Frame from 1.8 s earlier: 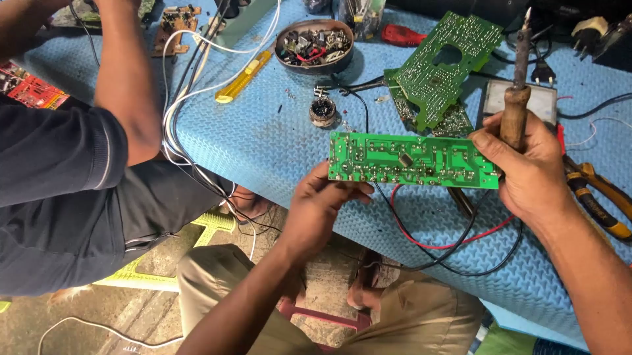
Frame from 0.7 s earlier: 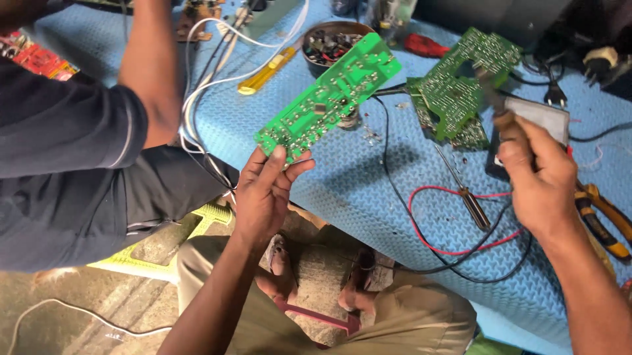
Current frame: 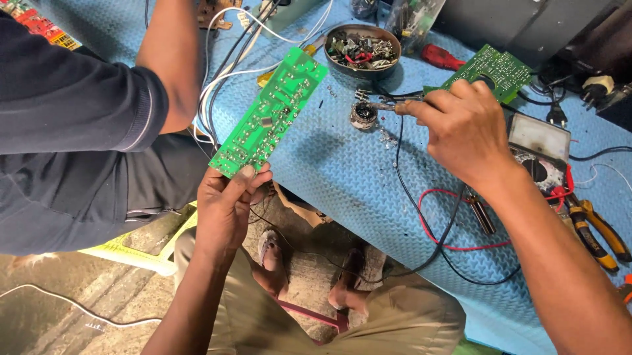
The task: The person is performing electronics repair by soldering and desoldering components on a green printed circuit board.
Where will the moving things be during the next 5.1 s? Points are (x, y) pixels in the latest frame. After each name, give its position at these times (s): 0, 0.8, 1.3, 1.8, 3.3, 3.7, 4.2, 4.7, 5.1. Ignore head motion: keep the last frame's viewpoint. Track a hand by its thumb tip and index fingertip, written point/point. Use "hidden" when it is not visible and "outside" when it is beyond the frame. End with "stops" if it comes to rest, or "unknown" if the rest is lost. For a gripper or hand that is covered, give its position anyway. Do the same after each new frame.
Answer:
long rectangular green circuit board: (270, 114) (256, 123) (270, 118) (400, 131) (418, 160) (417, 159) stops
soldering iron with wooden handle: (415, 107) (408, 111) (425, 116) (517, 163) (444, 183) (440, 185) (436, 185) stops
left hand: (250, 170)/(247, 159) (236, 179)/(233, 164) (254, 175)/(251, 158) (361, 173)/(350, 158) (370, 159)/(374, 150) (371, 155)/(375, 146) stops
right hand: (446, 121)/(403, 108) (426, 124)/(394, 109) (450, 123)/(418, 115) (524, 181)/(534, 159) (456, 192)/(459, 182) (452, 194)/(457, 185) (446, 195)/(450, 189) stops

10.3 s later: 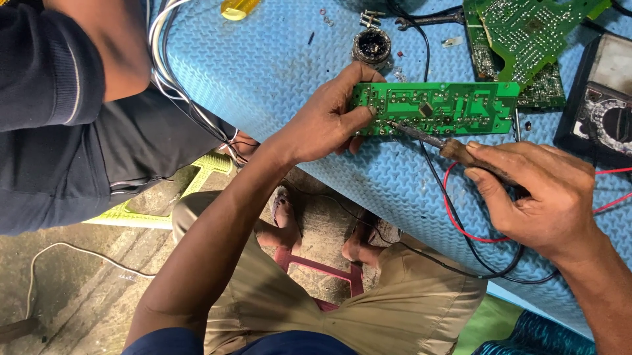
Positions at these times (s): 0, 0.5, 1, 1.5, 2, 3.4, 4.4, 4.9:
soldering iron with wooden handle: (454, 150) (457, 149) (463, 149) (462, 149) (462, 149) (461, 151) (465, 149) (467, 150)
left hand: (370, 109)/(383, 92) (372, 109)/(384, 78) (377, 115)/(381, 83) (374, 114)/(371, 91) (374, 115)/(370, 88) (378, 105)/(376, 92) (399, 74)/(390, 93) (399, 80)/(384, 94)

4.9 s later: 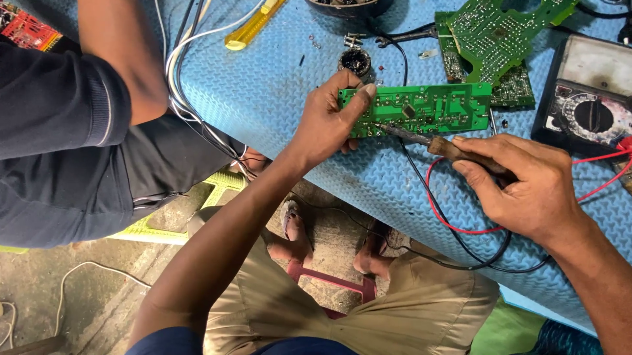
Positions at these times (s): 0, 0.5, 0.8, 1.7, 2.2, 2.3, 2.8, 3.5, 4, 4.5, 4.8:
right hand: (458, 161)/(460, 145) (458, 160)/(458, 144) (456, 160)/(458, 145) (459, 159)/(462, 145) (463, 156)/(468, 143) (470, 152)/(475, 140) (473, 154)/(475, 139) (462, 158)/(466, 144) stops

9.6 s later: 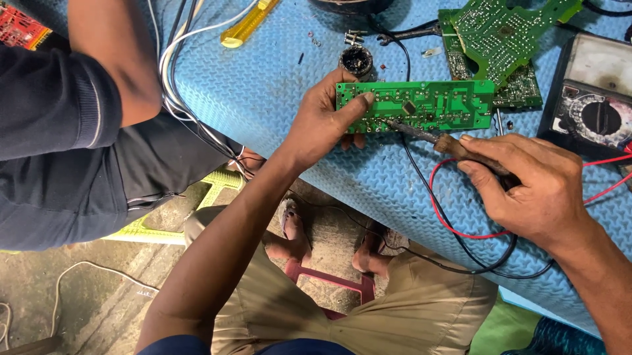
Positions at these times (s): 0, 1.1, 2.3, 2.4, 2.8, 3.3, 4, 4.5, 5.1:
left hand: (372, 95)/(360, 99) (374, 94)/(358, 101) (373, 90)/(359, 99) (375, 92)/(360, 99) (375, 91)/(361, 92) stops

